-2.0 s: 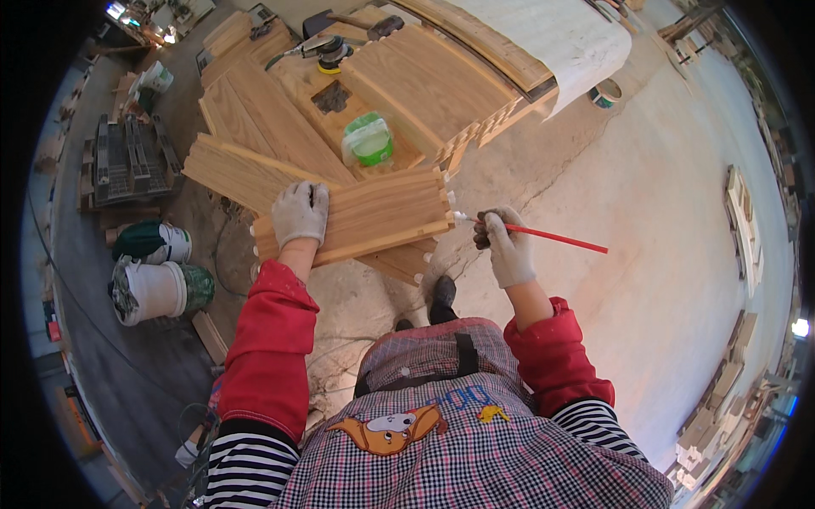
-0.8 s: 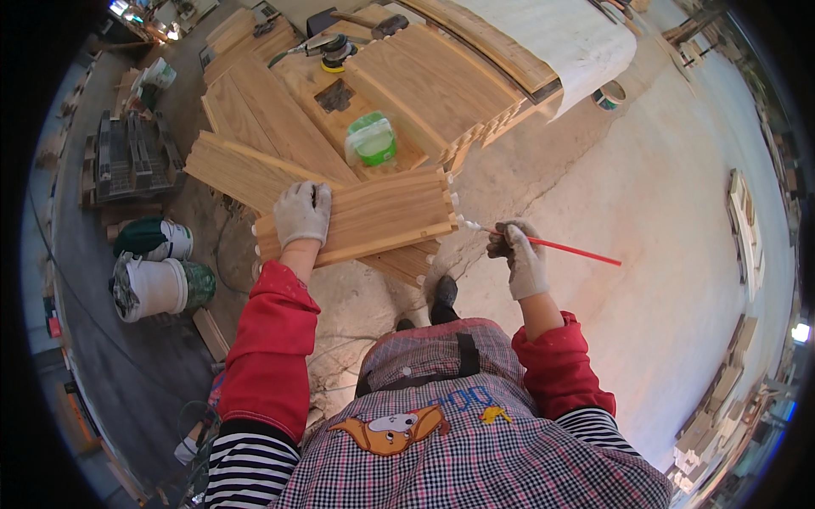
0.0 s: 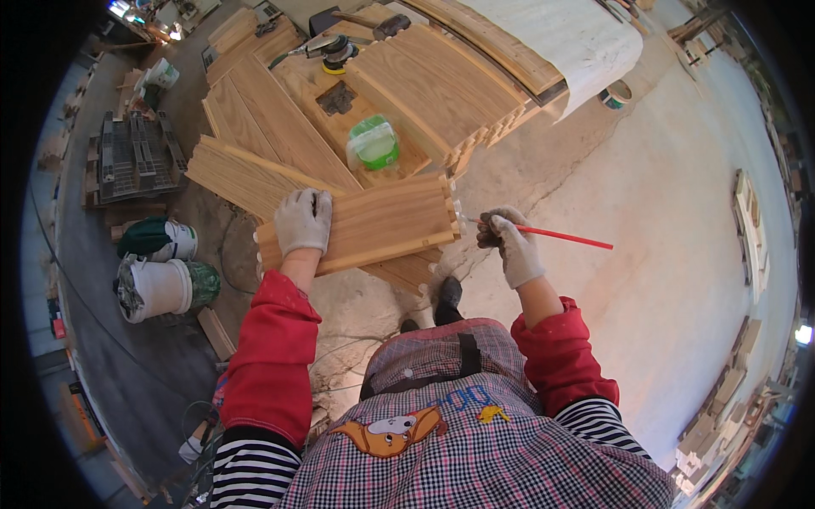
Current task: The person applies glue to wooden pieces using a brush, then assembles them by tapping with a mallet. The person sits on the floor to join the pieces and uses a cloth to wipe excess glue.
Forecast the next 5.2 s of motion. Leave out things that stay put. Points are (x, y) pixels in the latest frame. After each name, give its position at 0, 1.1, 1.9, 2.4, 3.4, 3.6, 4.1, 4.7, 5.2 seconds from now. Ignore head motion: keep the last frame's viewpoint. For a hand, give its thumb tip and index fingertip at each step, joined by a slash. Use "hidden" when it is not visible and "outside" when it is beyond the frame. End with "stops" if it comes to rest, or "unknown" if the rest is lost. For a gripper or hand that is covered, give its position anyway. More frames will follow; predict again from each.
red-handled glue brush: (537, 232) (536, 206) (538, 209) (533, 206) (540, 218) (544, 213) (540, 202) (540, 198) (555, 207)
left hand: (325, 194)/(316, 198) (325, 197)/(318, 199) (325, 196)/(317, 199) (324, 195)/(316, 199) (324, 194)/(315, 197) (323, 194)/(315, 197) (324, 196)/(317, 199) (329, 198)/(320, 197) (369, 270)/(368, 202)
right hand: (498, 217)/(488, 216) (496, 195)/(484, 194) (499, 196)/(490, 194) (495, 191)/(486, 188) (505, 205)/(494, 204) (508, 197)/(498, 195) (499, 188)/(490, 190) (501, 180)/(491, 181) (525, 187)/(513, 187)

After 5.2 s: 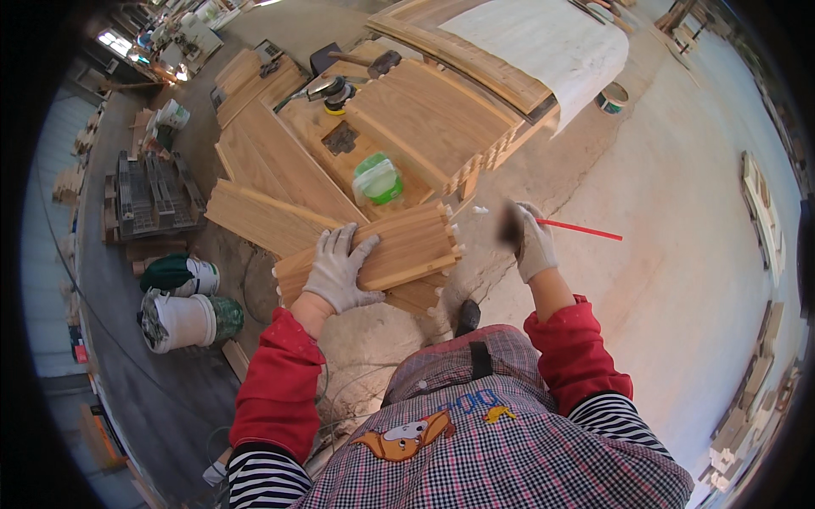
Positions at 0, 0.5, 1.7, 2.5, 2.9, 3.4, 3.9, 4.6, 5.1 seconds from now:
red-handled glue brush: (550, 223) (543, 211) (540, 222) (539, 224) (537, 232) (543, 259) (538, 225) (537, 256) (550, 253)
left hand: (380, 298)/(375, 236) (378, 257)/(368, 216) (368, 239)/(358, 222) stops
right hand: (519, 207)/(508, 208) (508, 195)/(499, 196) (501, 207)/(493, 210) (500, 206)/(493, 207) (502, 210)/(493, 210) (503, 239)/(496, 239) (494, 214)/(487, 217) (500, 234)/(491, 229) (512, 233)/(503, 231)

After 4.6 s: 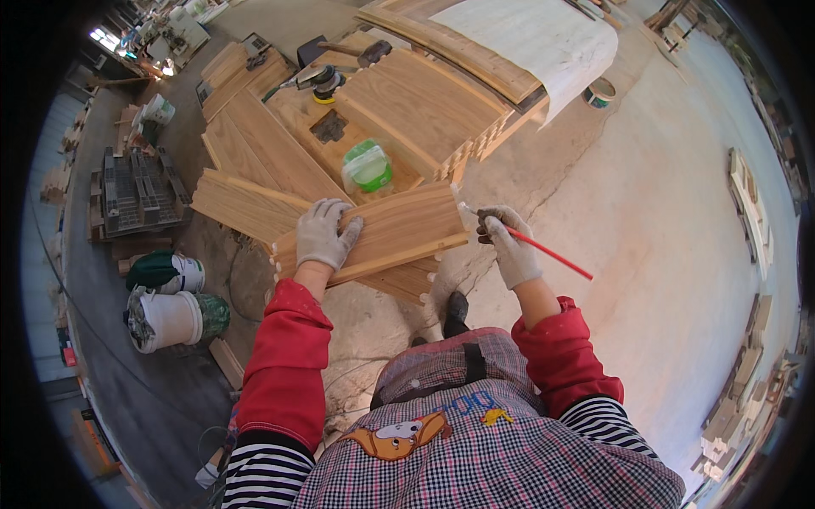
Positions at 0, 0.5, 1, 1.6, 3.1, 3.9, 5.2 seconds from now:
red-handled glue brush: (530, 241) (543, 238) (532, 237) (530, 243) (537, 259) (544, 249) (539, 203)
right hand: (493, 218)/(483, 214) (505, 218)/(496, 216) (497, 216)/(487, 214) (497, 220)/(488, 217) (495, 245)/(487, 238) (504, 244)/(492, 238) (492, 201)/(485, 195)

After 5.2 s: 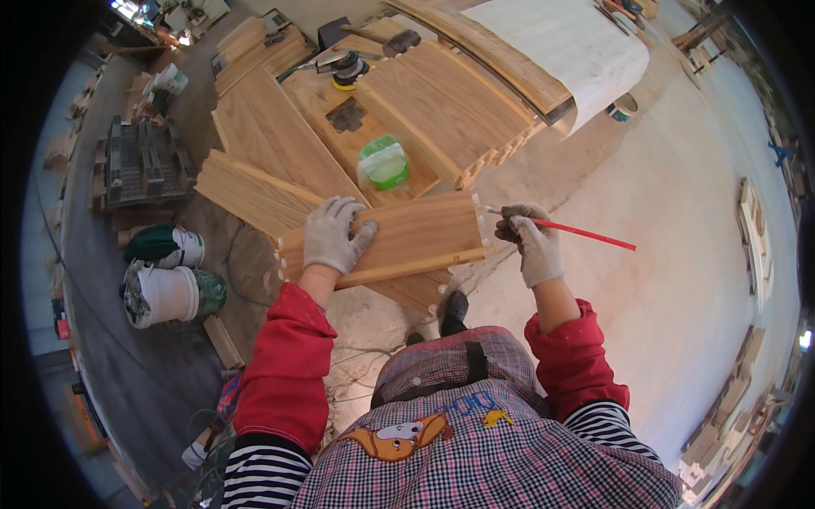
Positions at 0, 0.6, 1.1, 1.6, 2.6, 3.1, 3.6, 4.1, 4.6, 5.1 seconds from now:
red-handled glue brush: (560, 227) (558, 228) (532, 258) (539, 251) (413, 153) (417, 171) stops
stack of short dovetailed boards: (383, 241) (382, 245) (383, 245) (383, 247) (382, 250) (379, 251) (377, 245) (385, 248) (213, 305) (183, 310)
stack of long dovetailed boards: (275, 207) (275, 207) (275, 207) (275, 207) (275, 207) (275, 207) (275, 207) (275, 207) (278, 222) (296, 202)
right hand: (513, 218)/(506, 210) (512, 225)/(504, 218) (499, 245)/(489, 242) (503, 247)/(497, 244) (400, 160)/(395, 161) (438, 154)/(420, 148) (481, 219)/(468, 207) (480, 241)/(472, 220) (288, 295)/(292, 248) (294, 207)/(311, 179)

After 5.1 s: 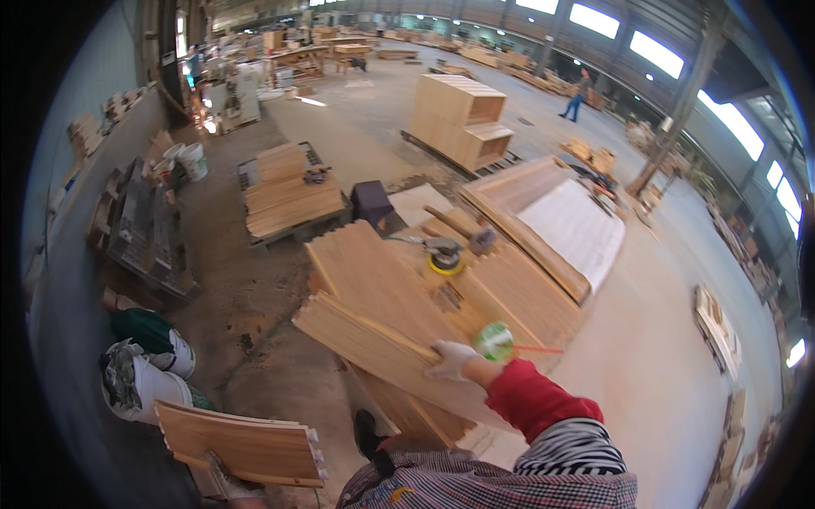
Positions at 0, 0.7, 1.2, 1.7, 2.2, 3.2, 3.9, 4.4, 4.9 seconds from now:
stack of short dovetailed boards: (239, 445) (261, 314) (247, 306) (238, 305) (180, 324) (229, 186) (315, 151) (378, 138) (418, 135)
stack of long dovetailed boards: (401, 366) (387, 364) (391, 364) (368, 354) (297, 329) (303, 211) (354, 180) (407, 157) (448, 160)
left hand: (204, 457)/(222, 441) (230, 305)/(244, 308) (219, 296)/(232, 301) (210, 296)/(225, 299) (155, 319)/(171, 317) (216, 175)/(222, 184) (307, 140)/(311, 151) (372, 127)/(373, 137) (413, 127)/(415, 133)
right hand: (426, 373)/(432, 350) (419, 373)/(432, 355) (419, 398)/(437, 380) (392, 391)/(401, 384) (308, 338)/(321, 331) (298, 215)/(310, 223) (351, 193)/(358, 197) (408, 167)/(410, 174) (438, 175)/(441, 180)

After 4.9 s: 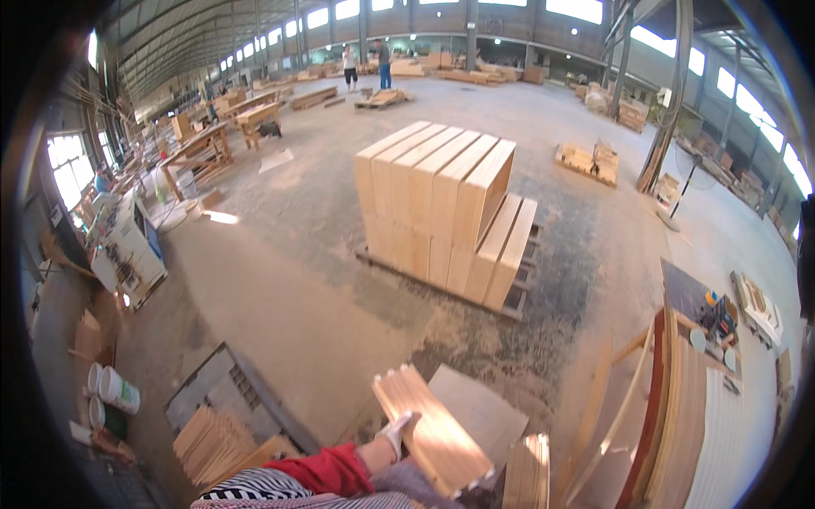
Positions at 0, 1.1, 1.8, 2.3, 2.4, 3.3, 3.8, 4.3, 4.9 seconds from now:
stack of short dovetailed boards: (433, 430) (449, 392) (453, 402) (460, 404) (460, 401) (456, 374) (457, 373) (452, 369) (417, 362)
stack of long dovetailed boards: (527, 480) (505, 487) hidden hidden hidden (498, 472) stops
short dovetailed board: hidden hidden hidden (456, 406) (455, 404) (471, 424) (454, 419) stops
left hand: (410, 412)/(416, 411) (443, 376)/(447, 380) (444, 376)/(459, 386) (456, 388)/(464, 390) (455, 386)/(465, 387) (448, 378)/(451, 374) (451, 381)/(455, 375) (457, 396)/(461, 387) (414, 364)/(415, 365)
right hand: outside (476, 507)/outside (461, 417)/(466, 409) (476, 416)/(480, 412) (483, 416)/(488, 412) (478, 439)/(476, 436) (519, 407)/(527, 403) (436, 362)/(467, 350) (532, 455)/(536, 452)

